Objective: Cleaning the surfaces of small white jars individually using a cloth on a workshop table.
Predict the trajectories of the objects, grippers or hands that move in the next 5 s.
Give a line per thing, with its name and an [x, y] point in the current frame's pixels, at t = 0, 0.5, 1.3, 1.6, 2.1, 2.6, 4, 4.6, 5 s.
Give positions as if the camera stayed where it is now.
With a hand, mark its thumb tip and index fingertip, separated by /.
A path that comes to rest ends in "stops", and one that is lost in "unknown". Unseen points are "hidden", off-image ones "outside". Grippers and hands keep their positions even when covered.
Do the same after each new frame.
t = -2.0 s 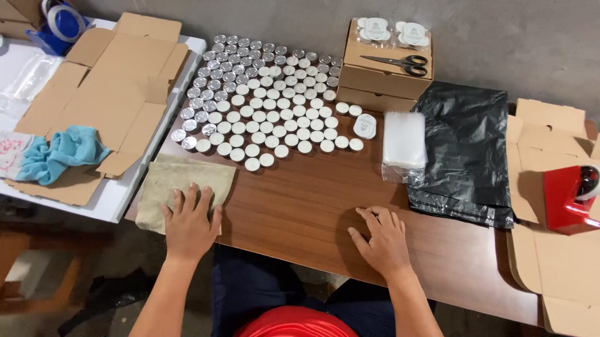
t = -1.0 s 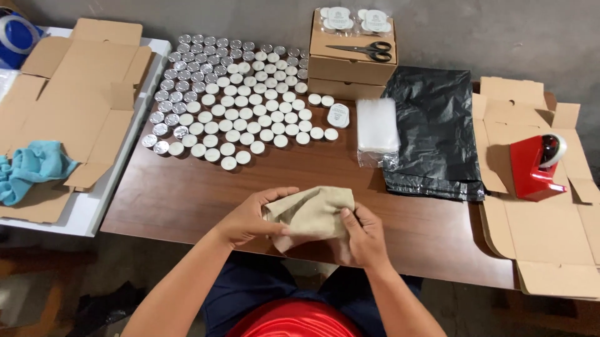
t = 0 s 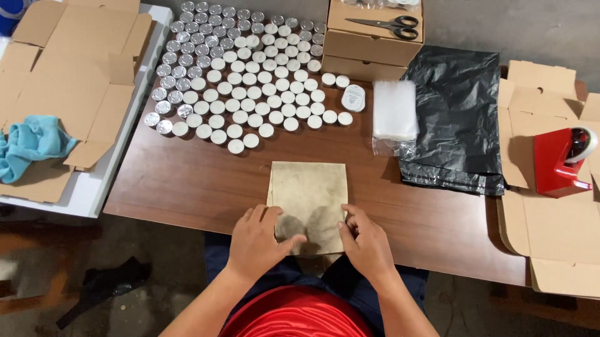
beige folded cloth: [307, 206] [307, 202] [307, 188] [304, 207] [305, 212] [306, 208] stops
left hand: [302, 238]/[280, 214] [284, 207]/[296, 192] [283, 137]/[288, 134] [280, 250]/[273, 246] [279, 226]/[269, 228] [289, 167]/[289, 162] [307, 272]/[289, 215] [323, 221]/[314, 172] [320, 230]/[312, 168]
right hand: [342, 227]/[342, 207] [350, 188]/[350, 175] [357, 148]/[350, 139] [345, 237]/[335, 234] [344, 246]/[335, 229] [335, 164]/[335, 163] [289, 200]/[285, 163] [337, 130]/[347, 113] [336, 140]/[341, 120]

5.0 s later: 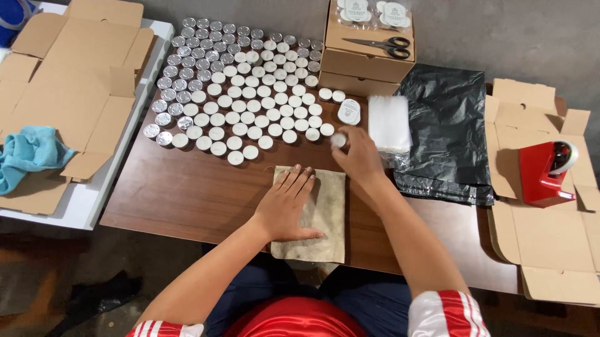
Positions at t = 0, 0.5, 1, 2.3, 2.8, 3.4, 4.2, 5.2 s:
small white jar with silver sides: [338, 140] [320, 204] [320, 205] [314, 211] [315, 208] [316, 208] [314, 221] [313, 219]
left hand: [320, 238]/[313, 177] [319, 242]/[309, 169] [321, 240]/[307, 171] [315, 245]/[297, 174] stops
right hand: [335, 151]/[340, 132] [317, 218]/[316, 189] [316, 216]/[317, 191] [314, 223]/[314, 204] [313, 217]/[313, 200] [316, 217]/[314, 199] [312, 231]/[312, 217] [312, 226]/[311, 212]

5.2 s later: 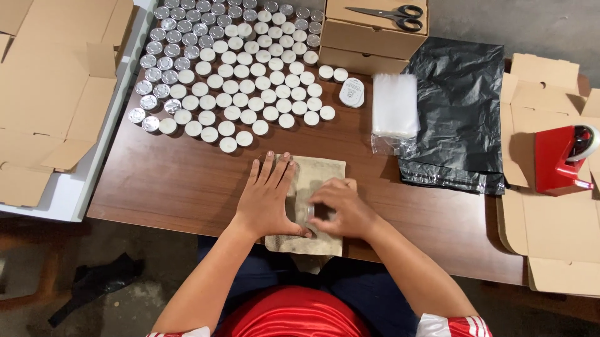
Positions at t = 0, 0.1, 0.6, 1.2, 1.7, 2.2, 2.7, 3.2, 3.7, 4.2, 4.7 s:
small white jar with silver sides: [310, 212] [319, 190] [317, 193] [311, 215] [321, 192] [313, 201] [316, 206] [315, 200] [316, 209] [313, 201] [318, 198]
right hand: [310, 220]/[309, 205] [313, 200]/[317, 184] [315, 202]/[316, 186] [310, 226]/[309, 208] [316, 202]/[317, 185] [308, 212]/[311, 196] [314, 214]/[315, 200] [315, 212]/[316, 192] [315, 220]/[314, 202] [308, 214]/[309, 194] [310, 207]/[315, 179]

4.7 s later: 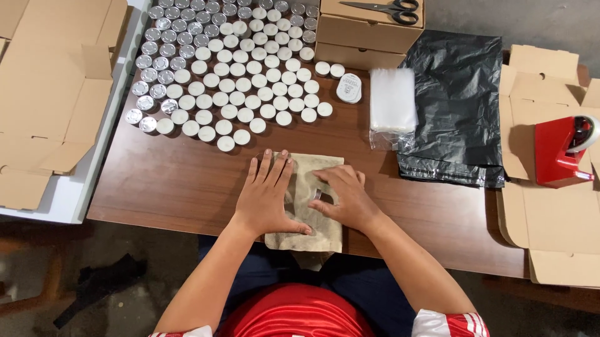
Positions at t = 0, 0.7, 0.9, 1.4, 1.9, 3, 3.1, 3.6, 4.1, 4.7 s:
small white jar with silver sides: [317, 195] [316, 193] [317, 186] [314, 195] [314, 204] [314, 208] [315, 201] [320, 184] stops
right hand: [309, 204]/[313, 176] [309, 203]/[316, 187] [311, 195]/[312, 179] [309, 209]/[311, 182] [309, 214]/[310, 198] [316, 218]/[314, 201] [314, 211]/[314, 196] [321, 190]/[324, 178] [316, 193]/[321, 181] [314, 194]/[320, 179]

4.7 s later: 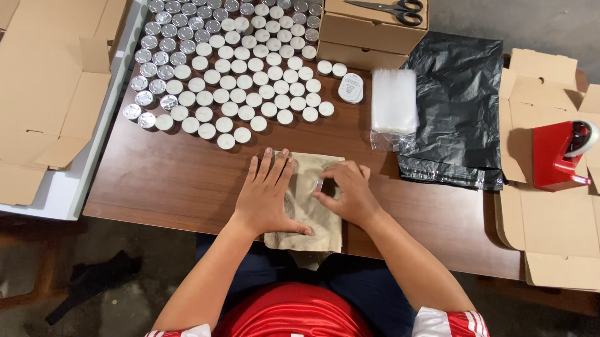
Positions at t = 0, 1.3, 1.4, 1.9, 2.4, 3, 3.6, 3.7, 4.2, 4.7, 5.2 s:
small white jar with silver sides: [319, 185] [318, 190] [316, 197] [312, 195] [317, 194] [320, 185] [321, 182] [321, 179] [310, 206] [316, 188] [316, 191]
right hand: [315, 193]/[320, 178] [313, 198]/[315, 182] [313, 207]/[313, 189] [311, 207]/[310, 189] [314, 204]/[317, 186] [318, 183]/[316, 179] [315, 188]/[321, 174] [316, 185]/[320, 170] [307, 215]/[308, 199] [308, 197]/[316, 180] [319, 184]/[315, 178]

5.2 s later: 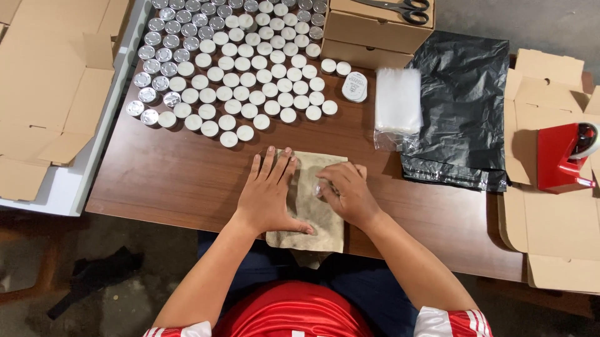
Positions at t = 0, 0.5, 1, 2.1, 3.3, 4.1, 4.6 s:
small white jar with silver sides: [319, 190] [312, 209] [318, 188] [311, 206] [315, 194] [316, 203] [355, 200]
right hand: [321, 184]/[318, 177] [308, 218]/[310, 202] [315, 187]/[315, 181] [310, 216]/[312, 201] [309, 200]/[309, 185] [309, 213]/[307, 196] [347, 208]/[347, 192]

